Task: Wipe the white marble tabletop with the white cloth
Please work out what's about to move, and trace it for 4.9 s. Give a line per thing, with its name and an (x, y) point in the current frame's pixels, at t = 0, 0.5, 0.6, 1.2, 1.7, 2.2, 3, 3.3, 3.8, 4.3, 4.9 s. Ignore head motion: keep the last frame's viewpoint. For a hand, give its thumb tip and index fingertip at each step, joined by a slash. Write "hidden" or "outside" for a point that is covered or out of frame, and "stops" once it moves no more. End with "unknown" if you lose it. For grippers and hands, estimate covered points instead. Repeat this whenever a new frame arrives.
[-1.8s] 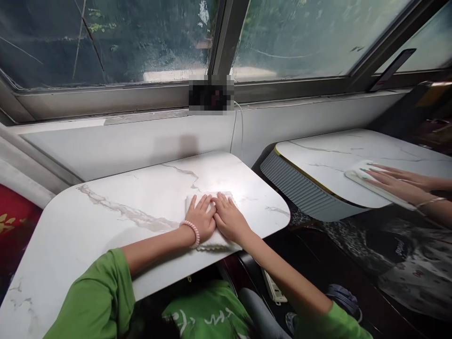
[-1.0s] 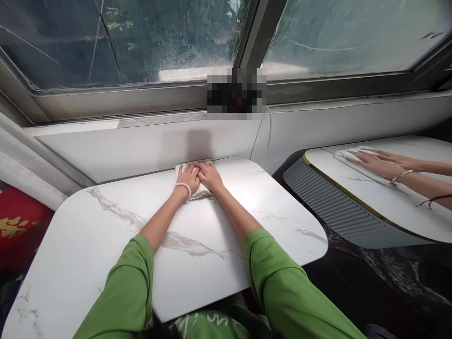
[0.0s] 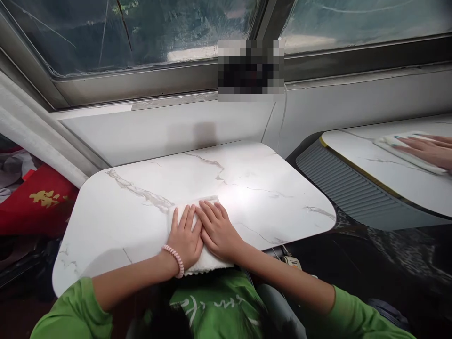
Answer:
white folded cloth: (200, 236) (180, 186) (177, 176) (179, 190) (171, 251) (151, 196) (137, 206) (114, 247) (94, 248) (109, 199) (119, 194)
left hand: (200, 236)/(202, 216) (179, 179)/(180, 166) (177, 171)/(178, 160) (176, 183)/(176, 171) (167, 245)/(167, 222) (146, 188)/(147, 178) (131, 199)/(133, 187) (106, 241)/(105, 224) (86, 249)/(86, 232) (106, 192)/(107, 183) (114, 190)/(116, 180)
right hand: (201, 230)/(193, 209) (184, 178)/(181, 163) (181, 170)/(180, 158) (180, 181)/(178, 169) (169, 247)/(164, 221) (150, 188)/(147, 176) (136, 198)/(132, 185) (109, 237)/(102, 222) (86, 246)/(81, 229) (109, 190)/(105, 181) (119, 187)/(115, 177)

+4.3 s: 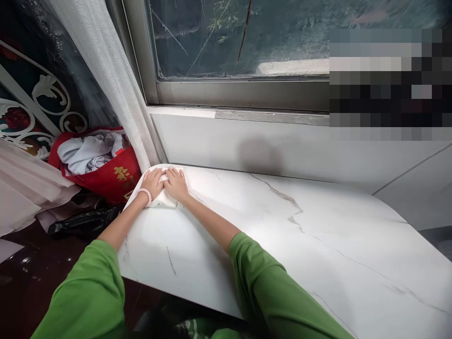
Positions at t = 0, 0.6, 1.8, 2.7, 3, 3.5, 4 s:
white folded cloth: (163, 187) (172, 187) (205, 185) (233, 241) (255, 284) (263, 210) (265, 194)
left hand: (163, 180)/(165, 172) (170, 181)/(173, 172) (203, 180)/(208, 171) (236, 235)/(237, 216) (264, 285)/(263, 253) (265, 205)/(266, 190) (268, 191)/(268, 180)
right hand: (166, 180)/(164, 170) (175, 180)/(174, 170) (209, 179)/(206, 168) (239, 238)/(234, 214) (267, 281)/(267, 250) (269, 204)/(264, 187) (271, 191)/(264, 176)

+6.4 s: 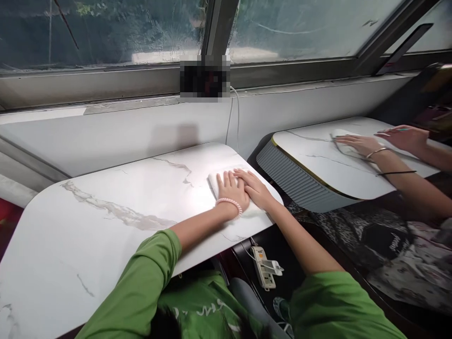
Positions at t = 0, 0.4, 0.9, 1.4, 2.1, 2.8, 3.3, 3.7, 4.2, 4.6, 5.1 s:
white folded cloth: (238, 194) (253, 199) (220, 164) (215, 154) (223, 201) (200, 173) (192, 161) (195, 187) (197, 236) (180, 198) (172, 167)
left hand: (246, 191)/(239, 176) (263, 197)/(255, 180) (226, 161)/(223, 151) (220, 150)/(219, 143) (228, 198)/(228, 184) (202, 168)/(204, 159) (194, 156)/(195, 150) (198, 183)/(197, 172) (205, 238)/(202, 214) (186, 194)/(183, 179) (173, 162)/(172, 154)
right hand: (245, 187)/(232, 176) (260, 192)/(247, 179) (226, 157)/(217, 150) (221, 148)/(213, 143) (229, 194)/(220, 181) (203, 166)/(197, 159) (196, 155)/(190, 150) (200, 181)/(193, 171) (202, 230)/(192, 210) (184, 189)/(176, 180) (174, 159)/(167, 155)

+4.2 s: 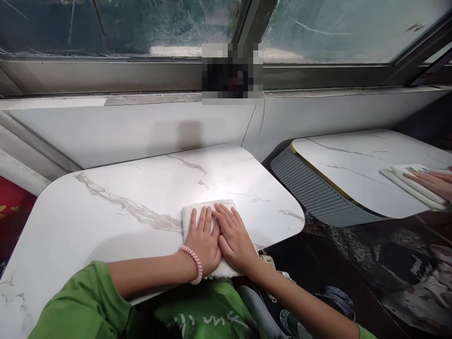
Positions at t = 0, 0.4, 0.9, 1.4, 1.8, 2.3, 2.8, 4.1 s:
white folded cloth: (213, 239) (195, 198) (186, 165) (187, 189) (181, 243) (163, 227) (155, 176) (127, 208)
left hand: (222, 243)/(219, 217) (201, 195)/(198, 178) (188, 160)/(187, 152) (189, 186)/(189, 173) (184, 244)/(186, 219) (165, 221)/(166, 203) (153, 173)/(155, 165) (129, 204)/(130, 188)
right hand: (219, 234)/(209, 212) (200, 189)/(192, 179) (190, 157)/(182, 152) (190, 182)/(184, 171) (182, 238)/(176, 214) (165, 217)/(160, 200) (155, 169)/(148, 163) (126, 199)/(122, 187)

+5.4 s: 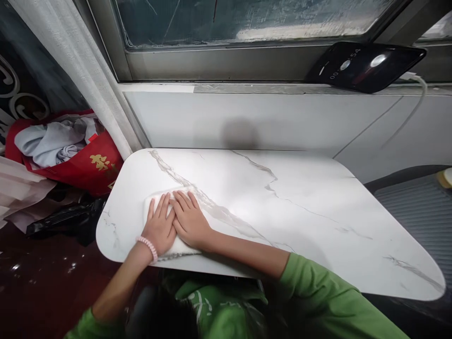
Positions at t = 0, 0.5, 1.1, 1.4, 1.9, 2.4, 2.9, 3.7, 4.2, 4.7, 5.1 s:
white folded cloth: (172, 224) (152, 164) (129, 224) (126, 238) (132, 210) (149, 168) (153, 201) (181, 172) (191, 192) (215, 244) (219, 245)
left hand: (174, 223)/(178, 203) (153, 159)/(157, 150) (128, 223)/(134, 208) (124, 239)/(126, 217) (134, 209)/(132, 194) (151, 164)/(153, 156) (156, 199)/(156, 185) (183, 168)/(185, 162) (195, 188)/(195, 178) (222, 242)/(228, 219) (228, 243)/(235, 219)
right hand: (174, 218)/(169, 201) (154, 156)/(153, 149) (130, 220)/(123, 208) (125, 235)/(116, 224) (134, 206)/(125, 196) (153, 161)/(147, 156) (157, 195)/(150, 186) (185, 168)/(177, 161) (197, 187)/(188, 177) (224, 236)/(211, 217) (230, 236)/(219, 217)

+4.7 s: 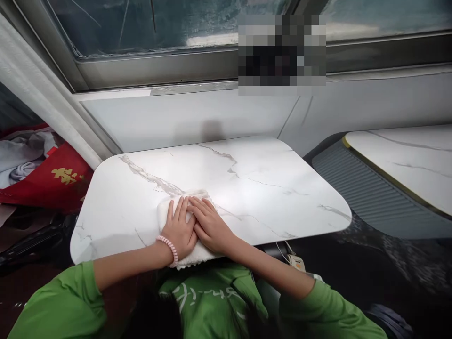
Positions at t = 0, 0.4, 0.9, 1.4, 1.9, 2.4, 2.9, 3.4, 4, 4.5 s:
white folded cloth: (189, 231) (193, 231) (189, 171) (202, 175) (241, 219) (230, 172) (224, 151) (271, 197) (290, 204) (245, 155)
left hand: (196, 228)/(198, 207) (201, 227)/(204, 205) (193, 167)/(193, 155) (207, 170)/(205, 158) (255, 222)/(251, 198) (237, 168)/(236, 155) (231, 147)/(230, 139) (285, 194)/(282, 178) (304, 202)/(300, 187) (254, 149)/(255, 142)
right hand: (195, 221)/(183, 207) (200, 220)/(189, 206) (194, 162)/(186, 156) (206, 165)/(197, 161) (251, 212)/(239, 195) (236, 164)/(227, 156) (231, 144)/(222, 141) (285, 188)/(273, 176) (301, 195)/(287, 183) (253, 146)/(245, 142)

